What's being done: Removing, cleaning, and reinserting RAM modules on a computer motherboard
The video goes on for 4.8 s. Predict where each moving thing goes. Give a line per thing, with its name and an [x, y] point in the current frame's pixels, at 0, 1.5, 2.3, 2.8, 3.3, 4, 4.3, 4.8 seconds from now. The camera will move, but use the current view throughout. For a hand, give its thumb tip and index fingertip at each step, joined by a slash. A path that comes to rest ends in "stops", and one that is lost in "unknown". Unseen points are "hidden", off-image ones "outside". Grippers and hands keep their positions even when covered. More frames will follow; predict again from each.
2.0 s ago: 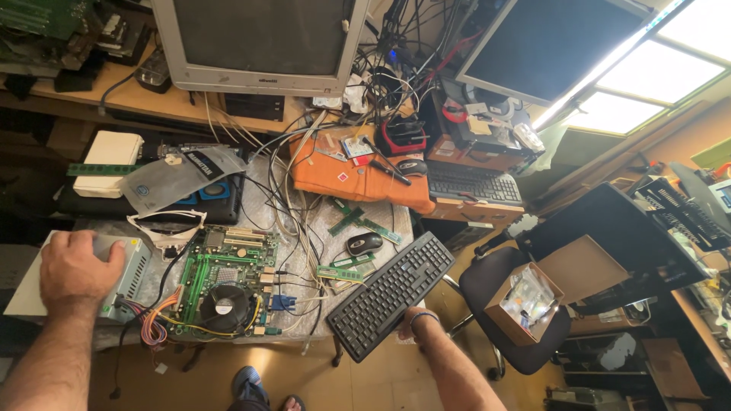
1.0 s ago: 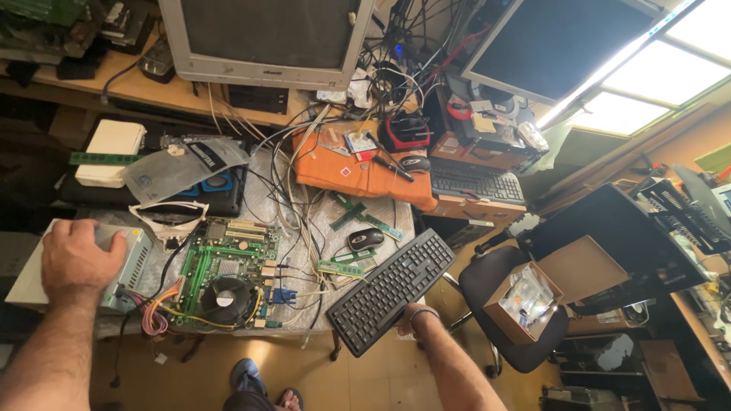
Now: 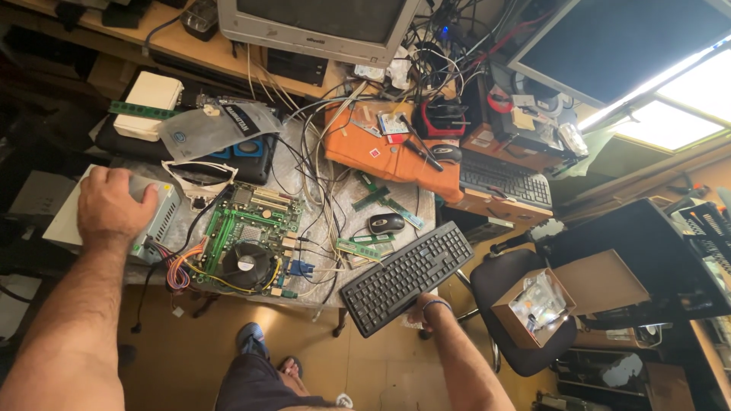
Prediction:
right hand: [412, 322]/[421, 324] [413, 323]/[422, 327] [416, 323]/[420, 327] [425, 305]/[433, 298] [385, 277]/[388, 266] [388, 273]/[391, 271] [391, 275]/[397, 274] [416, 246]/[425, 248]

